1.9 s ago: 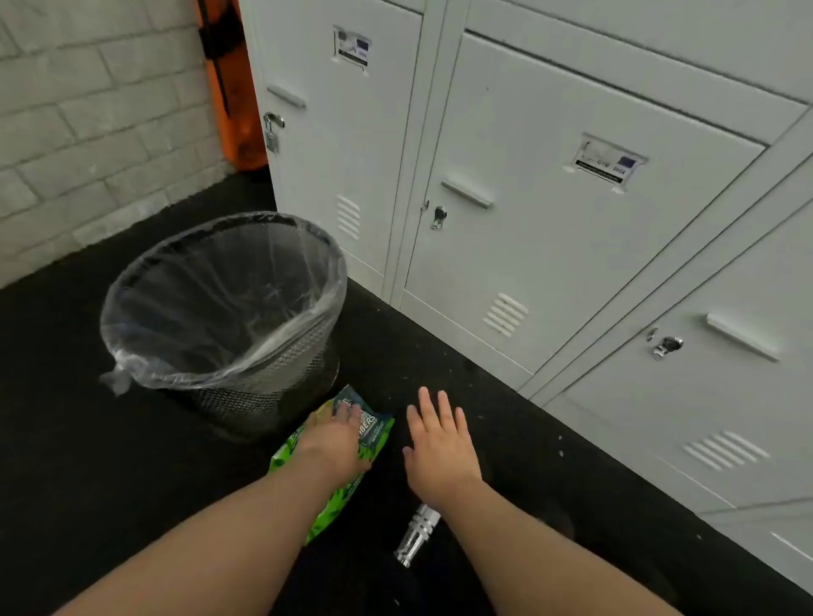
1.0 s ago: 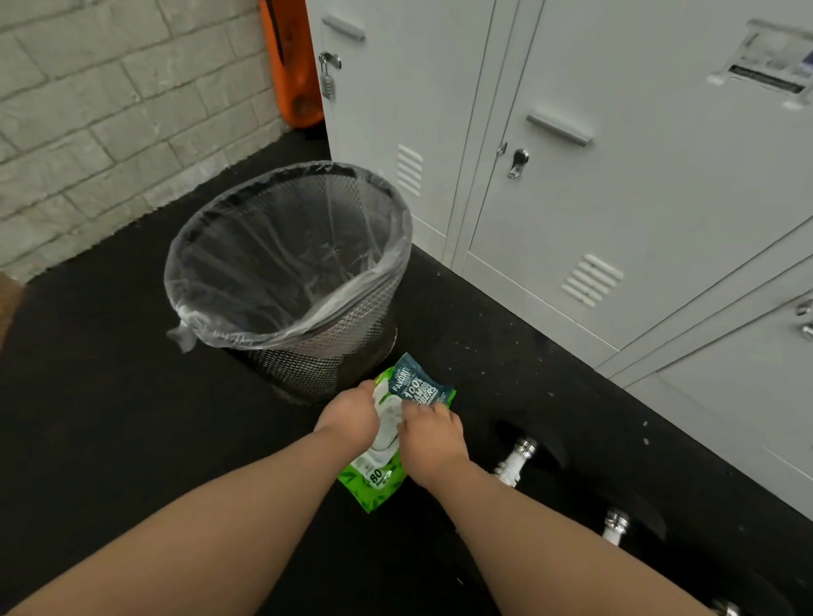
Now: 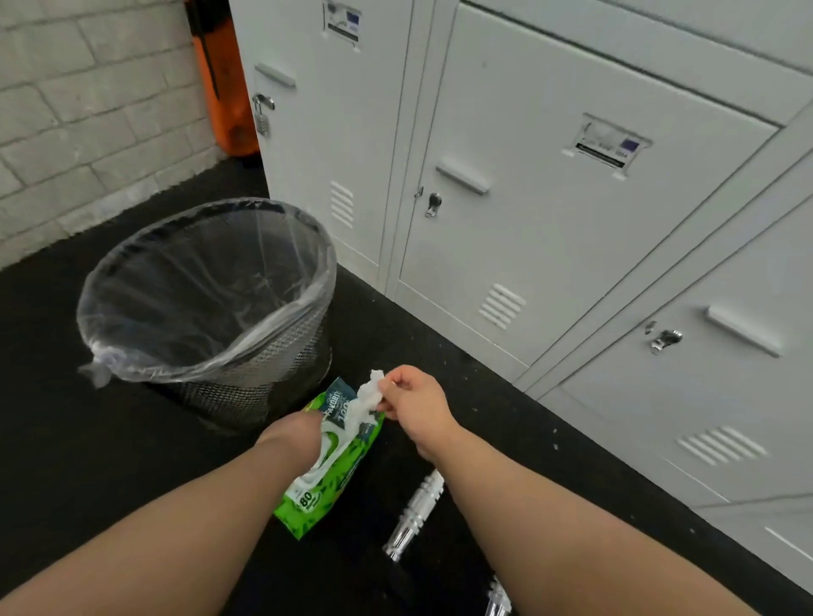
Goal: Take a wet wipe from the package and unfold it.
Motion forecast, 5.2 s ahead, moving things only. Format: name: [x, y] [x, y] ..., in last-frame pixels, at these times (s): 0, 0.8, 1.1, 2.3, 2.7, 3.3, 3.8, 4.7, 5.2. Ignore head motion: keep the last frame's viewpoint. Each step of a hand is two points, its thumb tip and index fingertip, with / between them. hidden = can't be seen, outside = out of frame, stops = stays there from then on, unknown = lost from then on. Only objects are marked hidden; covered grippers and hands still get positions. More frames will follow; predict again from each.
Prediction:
white wet wipe: [361, 406] [599, 394] outside hidden hidden hidden hidden outside outside
left hand: [309, 435]/[315, 417] [611, 327]/[618, 338] outside unknown
right hand: [381, 384]/[379, 392] [668, 358]/[653, 346] outside unknown

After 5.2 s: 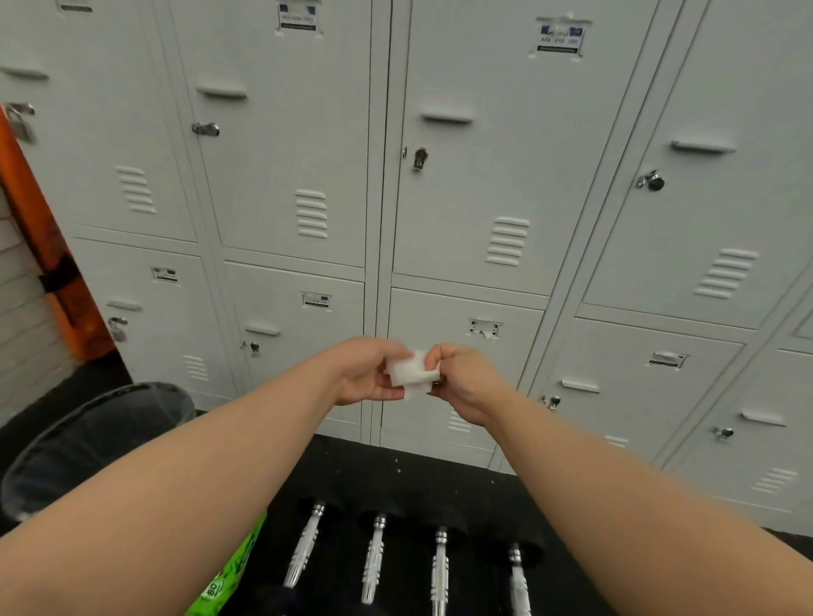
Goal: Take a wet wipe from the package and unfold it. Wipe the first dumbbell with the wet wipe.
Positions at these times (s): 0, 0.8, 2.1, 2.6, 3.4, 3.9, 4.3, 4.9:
white wet wipe: [413, 372] [387, 466] [313, 553] [316, 536] [315, 564] [312, 572] [308, 560] [315, 554]
left hand: [412, 354]/[414, 355] [350, 477]/[347, 473] [307, 550]/[301, 539] [301, 555]/[304, 529] [308, 561]/[305, 529] [307, 548]/[303, 529] [300, 553]/[304, 524] [295, 560]/[302, 524]
right hand: [436, 376]/[423, 368] [396, 468]/[393, 458] [319, 550]/[309, 551] [325, 538]/[317, 531] [311, 568]/[304, 571] [309, 568]/[300, 577] [308, 573]/[298, 566] [312, 563]/[308, 555]

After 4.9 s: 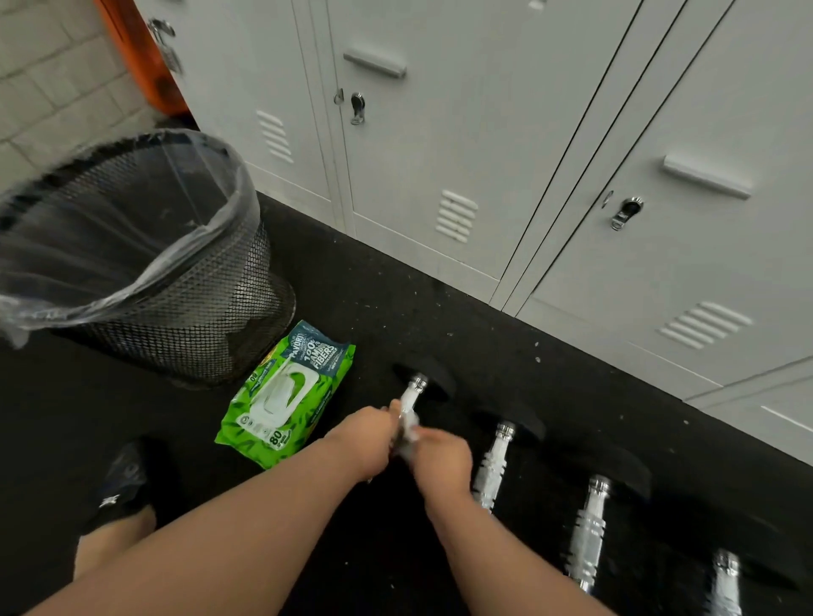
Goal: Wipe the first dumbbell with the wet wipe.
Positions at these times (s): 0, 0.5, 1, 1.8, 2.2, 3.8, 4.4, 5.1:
white wet wipe: [408, 437] [413, 424] [419, 411] [414, 387] [418, 409] [414, 402] [393, 396] [404, 402]
left hand: [382, 442]/[396, 394] [389, 449]/[397, 392] [381, 445]/[397, 394] [385, 444]/[398, 399] [382, 445]/[399, 396] [388, 440]/[398, 389] [390, 440]/[389, 396] [394, 443]/[390, 412]
right hand: [402, 448]/[399, 435] [390, 489]/[376, 493] [411, 405]/[397, 404] [415, 407]/[417, 392] [419, 415]/[411, 402] [420, 404]/[403, 400] [402, 430]/[406, 413] [399, 419]/[395, 401]

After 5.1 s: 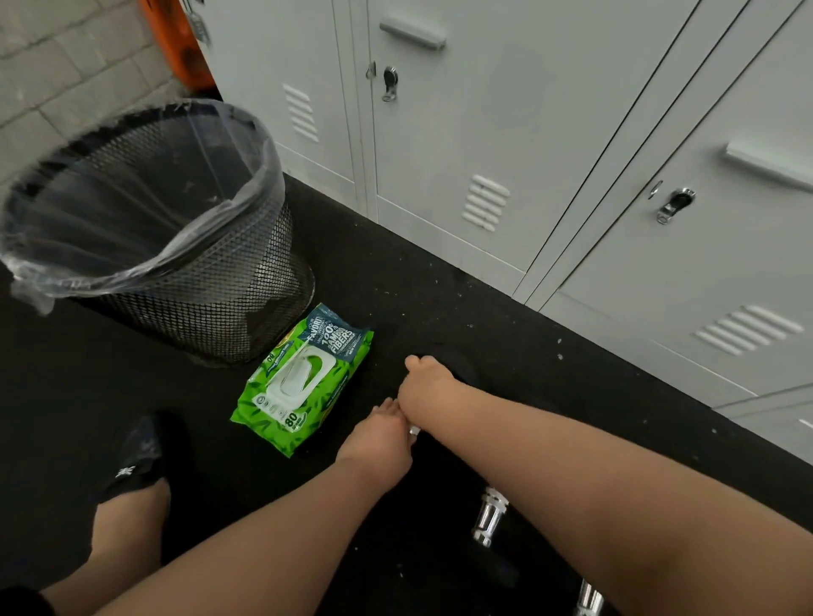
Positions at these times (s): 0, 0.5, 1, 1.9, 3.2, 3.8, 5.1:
white wet wipe: [422, 392] [429, 397] [414, 397] [437, 389] [431, 426] [388, 425] [394, 447]
left hand: [410, 433]/[406, 401] [410, 428]/[419, 388] [407, 432]/[420, 392] [410, 422]/[418, 386] [411, 398]/[416, 379] [383, 421]/[392, 427] [371, 434]/[385, 445]
right hand: [415, 408]/[411, 390] [431, 406]/[433, 391] [426, 392]/[406, 398] [441, 405]/[436, 382] [442, 435]/[426, 415] [431, 419]/[410, 379] [428, 415]/[409, 377]

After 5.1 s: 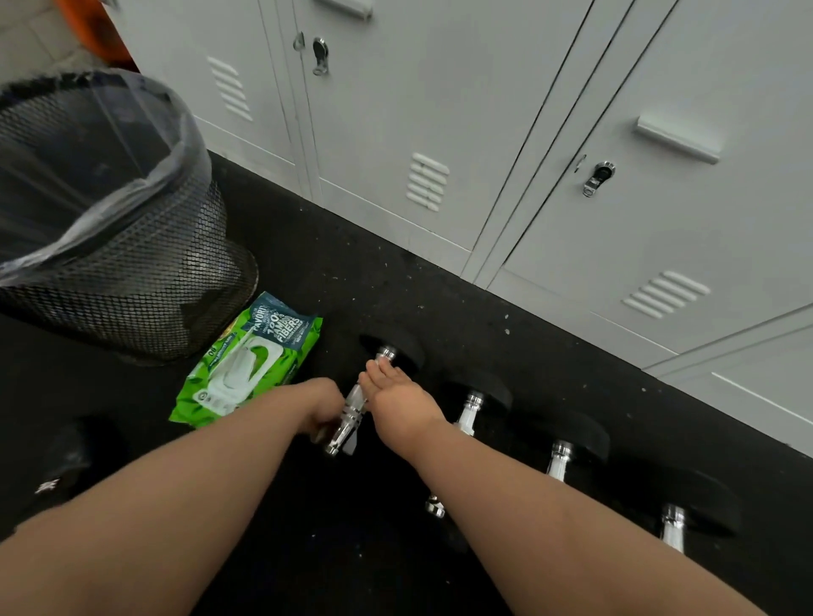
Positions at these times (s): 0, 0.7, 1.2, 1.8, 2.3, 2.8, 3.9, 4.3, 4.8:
white wet wipe: [348, 432] [331, 435] [366, 408] [344, 432] [349, 441] [387, 388] [399, 377] [392, 398] [389, 392]
left hand: [324, 421]/[339, 430] [374, 456]/[374, 453] [367, 385]/[386, 390] [360, 402]/[378, 367] [360, 400]/[378, 369] [342, 410]/[374, 366] [358, 416]/[379, 364] [362, 416]/[379, 368] [358, 419]/[380, 372]
right hand: [381, 397]/[361, 361] [375, 396]/[360, 363] [375, 418]/[369, 403] [340, 442]/[333, 443] [348, 443]/[347, 451] [389, 379]/[388, 369] [400, 377]/[395, 369] [393, 395]/[392, 388] [388, 387]/[389, 381]

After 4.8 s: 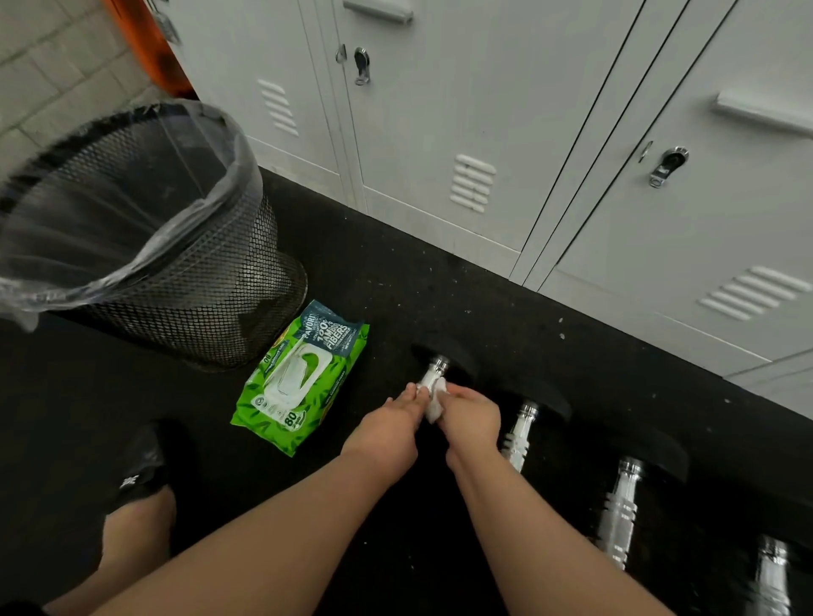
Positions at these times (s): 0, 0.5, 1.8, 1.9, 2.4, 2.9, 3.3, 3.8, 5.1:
white wet wipe: [436, 400] [425, 376] [426, 424] [428, 428] [432, 430] [410, 425] [394, 421] [384, 440] [424, 424]
left hand: [405, 427]/[426, 380] [410, 429]/[425, 382] [414, 422]/[422, 380] [415, 426]/[425, 380] [423, 424]/[445, 380] [396, 383]/[403, 383] [376, 426]/[398, 430] [385, 428]/[383, 429] [421, 406]/[428, 404]
right hand: [435, 394]/[435, 389] [435, 377]/[431, 370] [429, 431]/[418, 435] [436, 426]/[427, 429] [433, 419]/[431, 425] [433, 425]/[426, 399] [436, 392]/[425, 380] [434, 396]/[428, 386] [445, 403]/[423, 399]

